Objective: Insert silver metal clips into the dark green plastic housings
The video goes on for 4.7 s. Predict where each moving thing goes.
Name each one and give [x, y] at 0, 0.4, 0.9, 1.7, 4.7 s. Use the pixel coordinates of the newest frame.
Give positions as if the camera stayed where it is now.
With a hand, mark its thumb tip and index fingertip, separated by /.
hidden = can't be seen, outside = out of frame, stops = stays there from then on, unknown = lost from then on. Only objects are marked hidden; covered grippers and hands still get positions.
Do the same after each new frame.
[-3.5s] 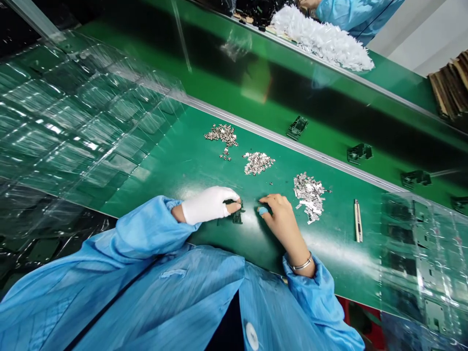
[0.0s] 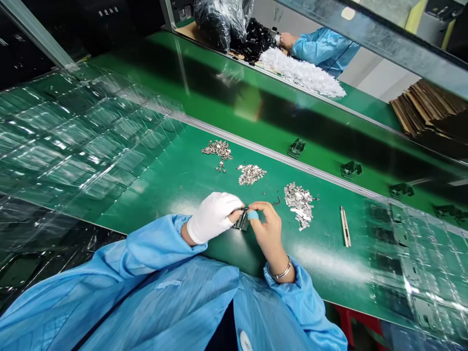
left hand: [240, 208]/[241, 207] [238, 209]/[246, 207] [237, 211]/[245, 208] [232, 198]/[232, 190] unknown
right hand: [254, 214]/[250, 211] [247, 215]/[244, 212] [247, 217]/[244, 214] [253, 218]/[253, 205] [232, 235]/[240, 208]

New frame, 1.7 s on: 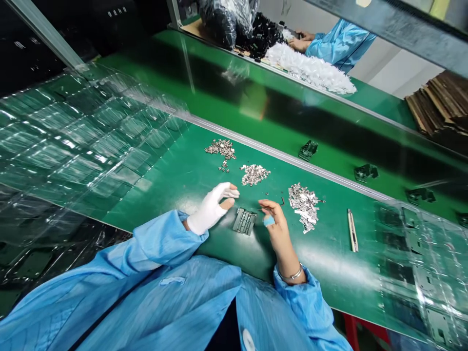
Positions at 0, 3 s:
right hand: [256, 219]/[256, 206] [234, 236]/[242, 209]

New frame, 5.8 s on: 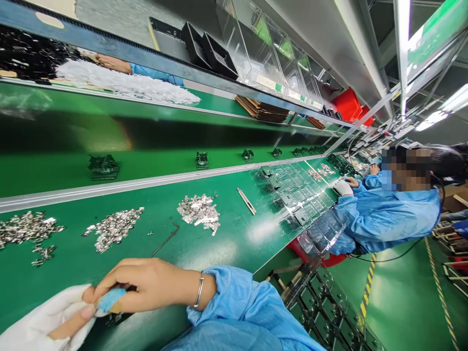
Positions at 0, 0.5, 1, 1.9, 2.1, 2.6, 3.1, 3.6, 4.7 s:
dark green plastic housing: hidden [126, 310] [120, 305] [109, 297] [111, 298] [111, 293] [119, 287] [111, 306] [110, 311]
right hand: [96, 316]/[89, 303] [90, 316]/[92, 296] [109, 319]/[101, 317] [132, 283]/[122, 288] [131, 282]/[123, 286] [132, 277]/[123, 282] [140, 273]/[127, 277] [131, 288]/[111, 287] [145, 222]/[141, 225]

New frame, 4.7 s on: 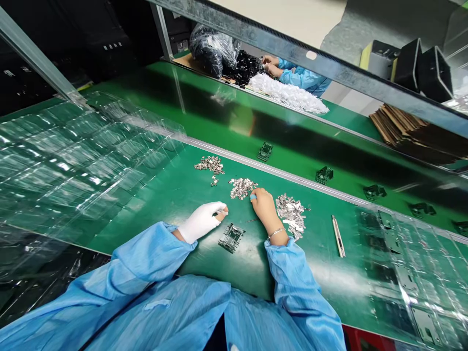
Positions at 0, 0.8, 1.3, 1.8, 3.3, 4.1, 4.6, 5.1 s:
dark green plastic housing: [232, 238] [232, 238] [232, 238] [230, 232] [237, 230] [233, 225] stops
thin black L-shaped tool: [265, 217] [265, 217] [265, 217] [265, 217] [260, 218] [252, 222] [252, 226] [251, 229]
small silver metal clip: hidden [233, 209] [236, 229] hidden hidden hidden hidden hidden
left hand: [226, 213]/[226, 215] [232, 210]/[234, 210] [236, 229]/[233, 232] [235, 238]/[236, 221] [231, 242]/[235, 218] [225, 233]/[231, 214] stops
right hand: [255, 197]/[251, 196] [242, 210]/[238, 211] [238, 229]/[238, 232] [248, 232]/[244, 231] [261, 222]/[255, 217] [255, 230]/[243, 224] [256, 234]/[244, 229] [255, 235]/[243, 229]

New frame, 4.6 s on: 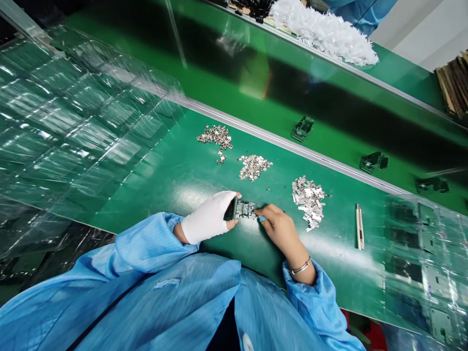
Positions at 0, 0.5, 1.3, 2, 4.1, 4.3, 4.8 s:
thin black L-shaped tool: [263, 212] [263, 214] [270, 220] [268, 218] [283, 219] stops
right hand: [267, 220]/[254, 213] [266, 220]/[253, 213] [263, 227]/[252, 218] [265, 227]/[253, 218] [238, 225]/[230, 221] [238, 225]/[236, 217] [254, 215]/[249, 211]

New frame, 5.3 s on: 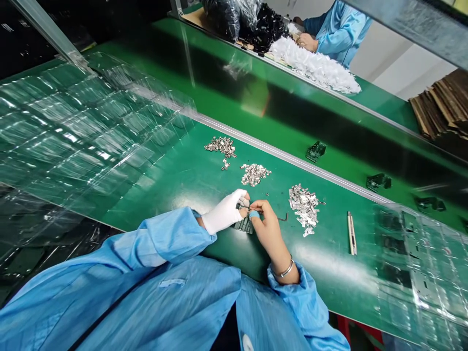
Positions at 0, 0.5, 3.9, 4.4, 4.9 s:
dark green plastic housing: [245, 221] [252, 215] [241, 222] stops
left hand: [249, 211]/[249, 204] [242, 230]/[245, 203] unknown
right hand: [253, 216]/[250, 208] [248, 223]/[255, 202] [264, 223]/[259, 214] [264, 220]/[259, 213] [256, 215]/[253, 209]

